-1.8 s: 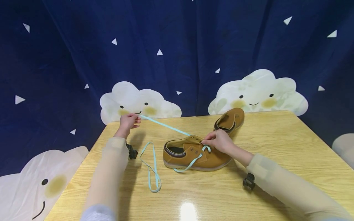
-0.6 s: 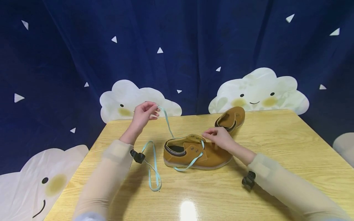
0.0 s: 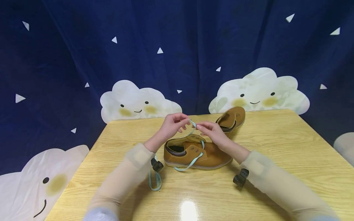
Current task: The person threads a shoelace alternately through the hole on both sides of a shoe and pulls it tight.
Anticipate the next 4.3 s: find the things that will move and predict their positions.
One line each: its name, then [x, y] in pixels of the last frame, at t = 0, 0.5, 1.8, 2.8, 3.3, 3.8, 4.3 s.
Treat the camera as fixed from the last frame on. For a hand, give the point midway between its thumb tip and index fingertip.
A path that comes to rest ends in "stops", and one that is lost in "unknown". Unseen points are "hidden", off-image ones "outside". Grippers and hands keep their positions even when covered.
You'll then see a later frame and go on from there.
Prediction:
light blue shoelace: [193, 127] [199, 132] [229, 136] [204, 146] [201, 151] stops
left hand: [191, 120] [191, 124] [194, 149] stops
right hand: [197, 126] [200, 128] [257, 108] [210, 153] [206, 159] stops

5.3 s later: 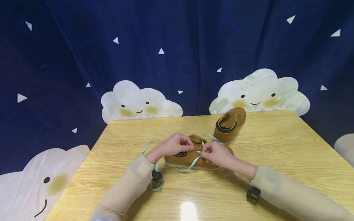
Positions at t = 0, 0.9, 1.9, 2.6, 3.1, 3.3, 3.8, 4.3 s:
light blue shoelace: [200, 153] [200, 153] [200, 153] [200, 153] [198, 152] [196, 151] [182, 145] [179, 145]
left hand: [195, 149] [194, 146] [195, 149] [192, 145] [172, 134] [163, 134] [144, 133] [136, 136]
right hand: [203, 155] [202, 153] [202, 154] [203, 151] [204, 149] [209, 147] [214, 149] [207, 154]

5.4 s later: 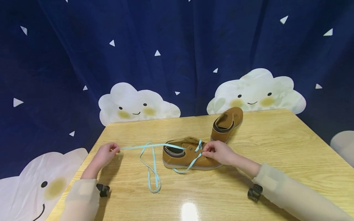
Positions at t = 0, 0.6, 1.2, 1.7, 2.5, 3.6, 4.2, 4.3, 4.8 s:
light blue shoelace: [171, 146] [172, 147] [179, 150] [179, 150] [195, 158] [206, 150] [206, 140] [206, 140] [209, 141]
left hand: [121, 150] [129, 168] [146, 146] [184, 136] [189, 138] stops
right hand: [205, 154] [205, 154] [205, 153] [201, 155] [200, 157] [201, 150] [206, 133] [206, 129] [210, 121]

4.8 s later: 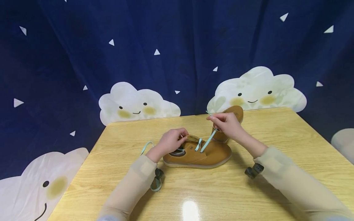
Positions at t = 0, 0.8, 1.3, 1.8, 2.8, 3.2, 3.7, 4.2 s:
light blue shoelace: [209, 140] [207, 148] [206, 148] [205, 148] stops
right hand: [210, 119] [202, 135] [202, 136] [200, 138] [197, 138] stops

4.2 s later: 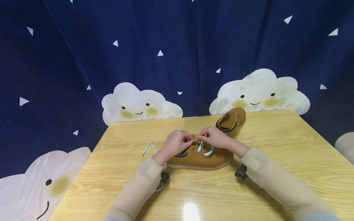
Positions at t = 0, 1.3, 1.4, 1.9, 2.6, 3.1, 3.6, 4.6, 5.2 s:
light blue shoelace: [204, 149] [189, 142] [189, 142] [193, 137] [195, 141] [192, 142] [193, 143] [196, 147] [195, 145]
left hand: [195, 142] [170, 146] [170, 145] [183, 128] [188, 134] [191, 140] [191, 144] [193, 147] [192, 147]
right hand: [199, 139] [199, 139] [199, 139] [199, 139] [199, 140] [198, 149] [198, 149] [200, 148] [197, 152]

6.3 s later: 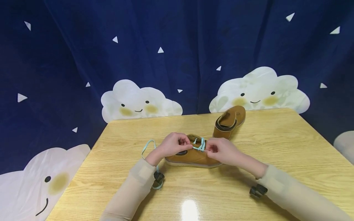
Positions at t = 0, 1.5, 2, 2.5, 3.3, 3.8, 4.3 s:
light blue shoelace: [200, 147] [200, 149] [200, 149] [184, 148] [172, 145] [169, 144] [168, 139]
left hand: [192, 147] [189, 139] [174, 138] [169, 144] [140, 145] [131, 136] [140, 121]
right hand: [210, 153] [216, 155] [204, 139] [199, 140] stops

